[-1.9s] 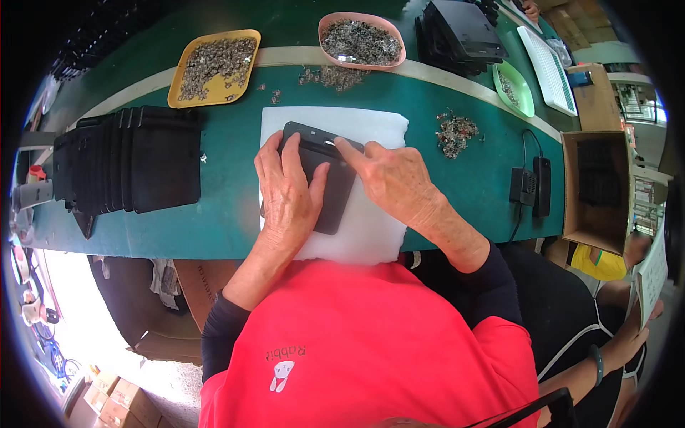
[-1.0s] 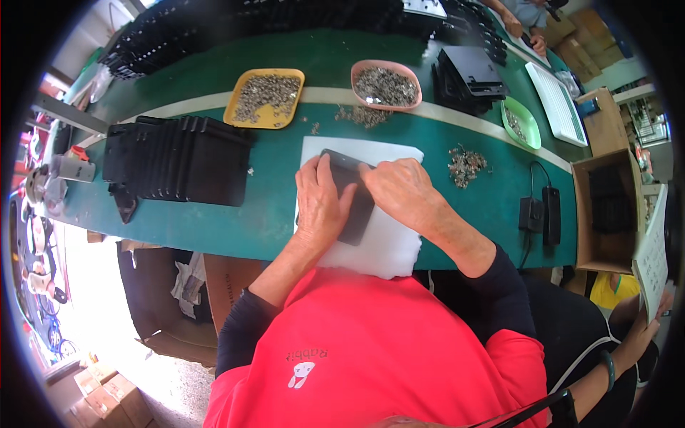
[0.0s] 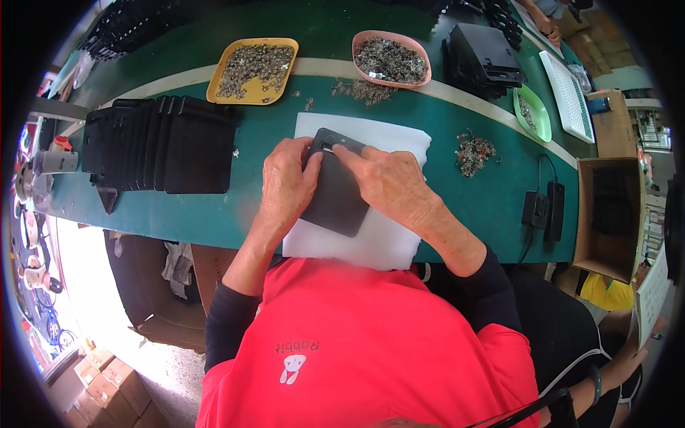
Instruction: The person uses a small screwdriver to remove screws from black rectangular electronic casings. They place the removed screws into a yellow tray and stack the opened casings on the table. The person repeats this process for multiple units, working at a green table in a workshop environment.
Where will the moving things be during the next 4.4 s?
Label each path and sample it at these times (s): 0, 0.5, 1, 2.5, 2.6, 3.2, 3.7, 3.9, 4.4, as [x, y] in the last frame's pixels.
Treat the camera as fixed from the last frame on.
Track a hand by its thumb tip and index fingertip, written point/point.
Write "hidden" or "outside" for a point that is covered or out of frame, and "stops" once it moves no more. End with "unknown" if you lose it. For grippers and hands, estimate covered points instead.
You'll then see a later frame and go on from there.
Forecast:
black rectangular casing: [336, 184] [338, 184] [337, 185] [329, 179] [330, 177] [335, 177] [350, 181] [347, 178] [342, 162]
small yellow-handled screwdriver: [335, 150] [332, 148] [330, 149] [386, 139] [387, 137] [385, 140] [399, 138] [413, 145] [398, 191]
left hand: [317, 154]/[311, 142] [319, 156]/[313, 143] [321, 156]/[315, 146] [311, 141]/[302, 145] [311, 141]/[302, 145] [315, 132]/[307, 135] [370, 207]/[381, 201] [371, 217]/[378, 211] [367, 203]/[367, 191]
right hand: [362, 171]/[342, 149] [359, 169]/[340, 145] [351, 169]/[341, 151] [391, 150]/[389, 143] [391, 151]/[390, 143] [390, 146]/[388, 145] [394, 147]/[395, 142] [407, 148]/[404, 145] [406, 196]/[406, 195]

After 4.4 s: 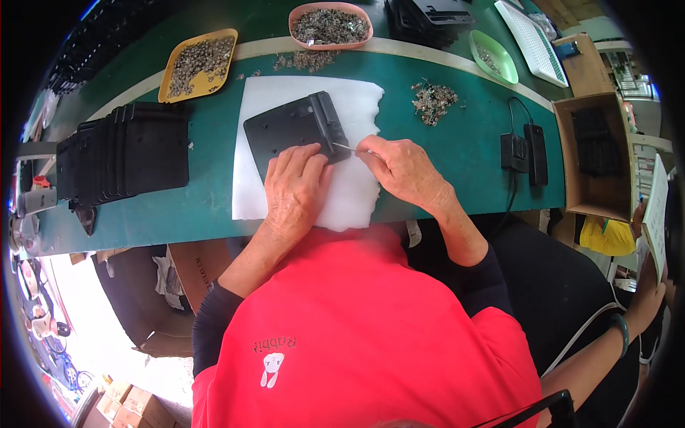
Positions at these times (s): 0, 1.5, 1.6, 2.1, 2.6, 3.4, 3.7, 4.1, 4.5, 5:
small yellow-handled screwdriver: [356, 151] [352, 156] [351, 154] [350, 155] [341, 160] [370, 140] [365, 140] [358, 147] [361, 142] [335, 109]
left hand: [326, 169]/[323, 156] [328, 162]/[327, 148] [328, 160]/[327, 149] [328, 160]/[327, 156] [323, 162]/[324, 157] [325, 160]/[331, 131] stops
right hand: [365, 154]/[366, 154] [359, 160]/[363, 162] [360, 158]/[361, 161] [364, 159]/[360, 162] [361, 173]/[362, 171] [362, 145]/[360, 133] [349, 143]/[350, 121] [344, 138]/[339, 119] [339, 141]/[339, 123] [325, 121]/[334, 108]

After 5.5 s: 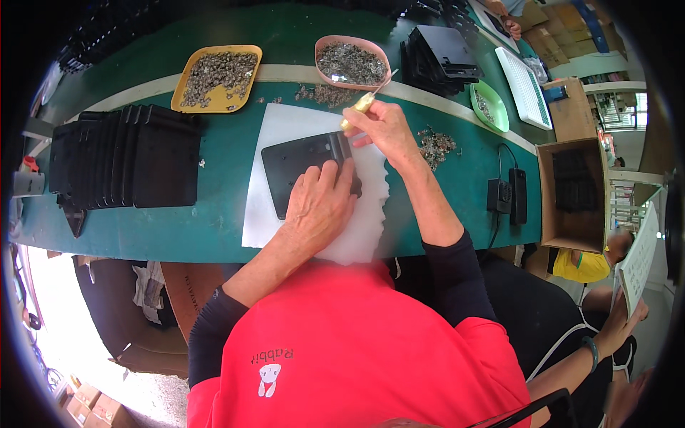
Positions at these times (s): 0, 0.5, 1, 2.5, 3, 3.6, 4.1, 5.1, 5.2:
black rectangular casing: [308, 169] [307, 168] [311, 168] [459, 53] [451, 51] stops
small yellow-handled screwdriver: [367, 101] [341, 106] [390, 118] [474, 79] [467, 98] [399, 137] [440, 139] [425, 122] [432, 126]
black rectangular casing: [167, 163] [167, 163] [167, 163] [167, 163] [167, 163] [178, 151] [256, 148] [292, 158] [311, 165]
left hand: [347, 198]/[349, 162] [349, 198]/[350, 165] [346, 196]/[350, 171] [345, 188]/[354, 170] [336, 185]/[338, 169] [164, 150]/[150, 135] [237, 153]/[242, 131] [306, 173]/[312, 156] [344, 190]/[346, 171]
right hand: [344, 112]/[346, 118] [330, 126]/[343, 123] [362, 124]/[357, 122] [464, 67]/[455, 76] [468, 76]/[457, 83] [398, 115]/[386, 122] [433, 141]/[433, 137] [427, 128]/[431, 127] [424, 127]/[428, 126]

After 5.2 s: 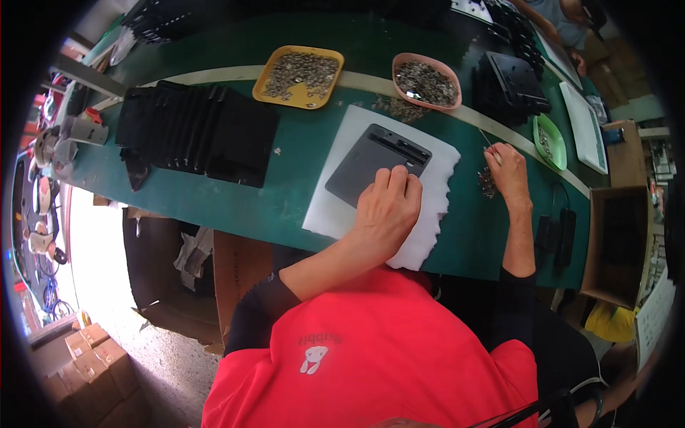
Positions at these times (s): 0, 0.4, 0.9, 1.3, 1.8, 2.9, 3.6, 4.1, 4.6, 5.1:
small yellow-handled screwdriver: [493, 153] [472, 164] [448, 164] [431, 158] [422, 161] [441, 164] [441, 153] [430, 147] stops
black rectangular casing: [377, 171] [386, 180] [395, 197] stops
white foam pad: [384, 186] [384, 186] [395, 198] stops
left hand: [404, 200]/[409, 182] [399, 163]/[407, 137] [392, 164]/[387, 152] [395, 166]/[388, 154] [397, 166]/[388, 157] [399, 166]/[391, 154] [398, 165]/[391, 154] [397, 165]/[390, 154] [397, 166]/[390, 155] [403, 166]/[406, 151]
right hand: [485, 152]/[490, 152] [449, 171]/[451, 170] [427, 165]/[427, 165] [427, 161]/[428, 160] [424, 162]/[427, 162] [430, 163]/[434, 164] [426, 160]/[429, 162] [427, 158]/[430, 160] [420, 156]/[424, 157] [435, 161]/[431, 152]

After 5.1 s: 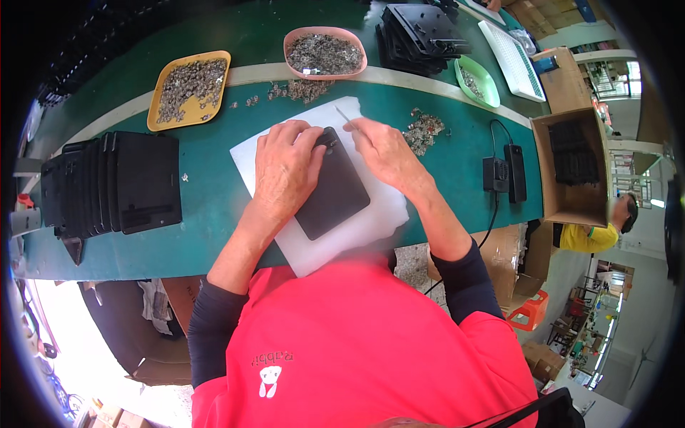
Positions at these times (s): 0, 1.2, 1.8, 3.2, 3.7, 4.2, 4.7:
small yellow-handled screwdriver: [350, 122] [340, 149] stops
black rectangular casing: [322, 185] [318, 185] [322, 185] [336, 188] stops
left hand: [319, 151]/[318, 133] [325, 172]/[339, 145] [327, 175]/[342, 151] [319, 156]/[316, 141] stops
right hand: [354, 134]/[347, 126] [354, 177]/[353, 146] [357, 178]/[356, 164] [365, 172]/[354, 147] [366, 174]/[355, 149] [371, 174]/[356, 149] [362, 168]/[358, 160]

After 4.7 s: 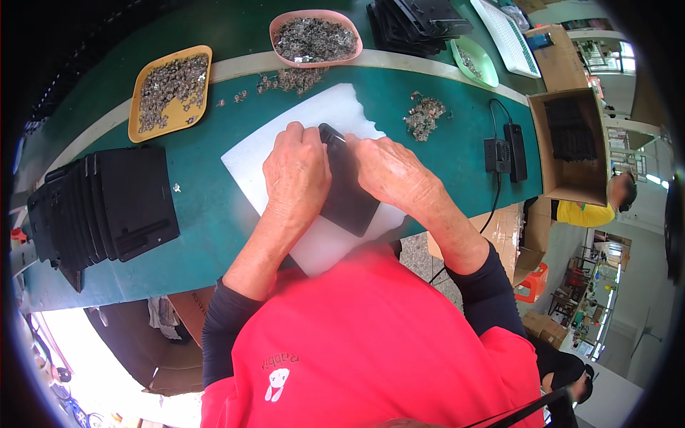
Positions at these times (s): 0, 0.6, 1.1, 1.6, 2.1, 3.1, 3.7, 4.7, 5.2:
small yellow-handled screwdriver: [344, 139] [347, 138] [316, 138] [315, 137] [313, 134] [308, 133] [310, 127] [311, 131] [312, 138]
black rectangular casing: [339, 181] [338, 180] [321, 180] [321, 180] [325, 179] [325, 183] [336, 171] [333, 177] [328, 177]
left hand: [321, 149]/[315, 135] [312, 147]/[301, 133] [298, 154]/[284, 136] [299, 153]/[289, 137] [299, 151]/[289, 137] [302, 154]/[292, 143] [297, 147]/[288, 132] [301, 150]/[292, 134] [301, 151]/[290, 137]
right hand: [364, 158]/[358, 149] [365, 153]/[350, 141] [346, 163]/[326, 138] [341, 162]/[331, 136] [351, 158]/[326, 131] [321, 153]/[326, 151] [331, 130]/[325, 131] [337, 144]/[337, 143] [349, 157]/[320, 130]

